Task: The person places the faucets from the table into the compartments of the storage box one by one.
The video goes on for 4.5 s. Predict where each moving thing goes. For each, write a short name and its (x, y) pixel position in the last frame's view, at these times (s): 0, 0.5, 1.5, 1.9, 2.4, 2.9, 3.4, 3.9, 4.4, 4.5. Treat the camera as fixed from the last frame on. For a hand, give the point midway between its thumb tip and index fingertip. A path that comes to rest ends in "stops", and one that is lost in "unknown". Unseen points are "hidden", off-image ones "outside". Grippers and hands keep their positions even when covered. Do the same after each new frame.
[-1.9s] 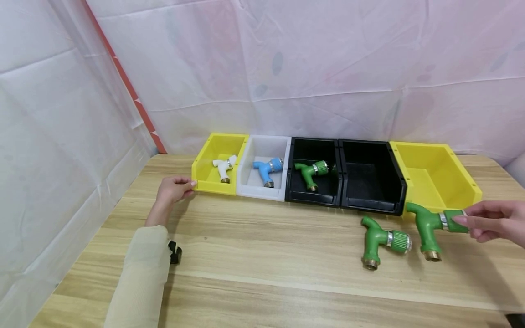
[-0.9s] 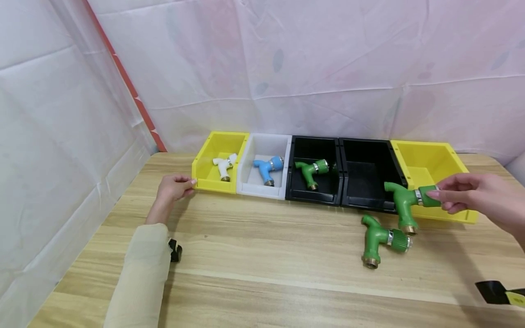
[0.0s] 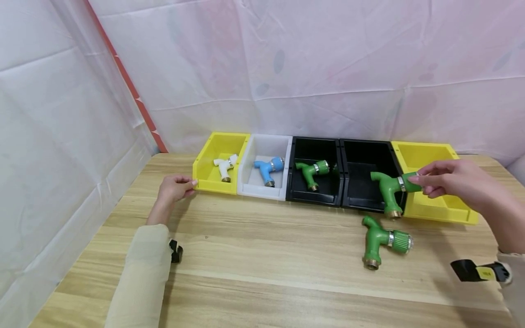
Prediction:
green faucet with ribbed knob: (393, 186) (386, 180) (376, 166) (370, 163) (365, 163) (365, 164) (360, 167) (358, 170) stops
right hand: (426, 179) (416, 173) (402, 156) (398, 153) (394, 153) (391, 155) (383, 156) (379, 160) (377, 164) (377, 165)

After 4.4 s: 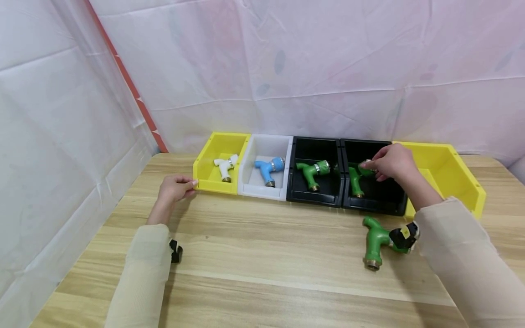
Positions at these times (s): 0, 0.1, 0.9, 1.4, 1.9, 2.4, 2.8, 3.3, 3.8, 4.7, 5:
right hand: (378, 165) (378, 165) (382, 166) (386, 168) (385, 168) (389, 171) (391, 175) (394, 179) (400, 185) (417, 210) (418, 217)

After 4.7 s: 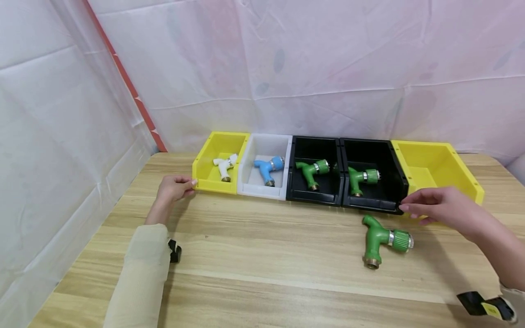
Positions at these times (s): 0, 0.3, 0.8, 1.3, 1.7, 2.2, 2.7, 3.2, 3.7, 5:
right hand: (417, 209) (418, 216) (420, 230) (419, 238) (418, 243) (418, 246) (417, 246) (419, 244) (421, 239) (425, 229)

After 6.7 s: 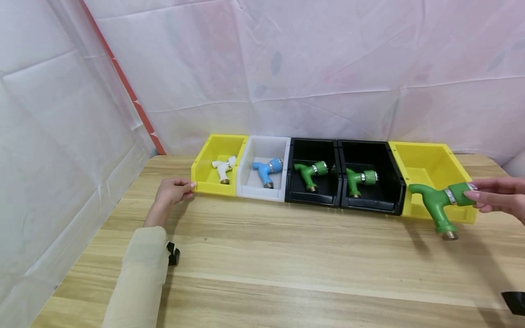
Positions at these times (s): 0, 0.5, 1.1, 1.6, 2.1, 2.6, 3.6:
green faucet with ribbed knob: hidden hidden (436, 176) (433, 170) (428, 171) (420, 173) (415, 176)

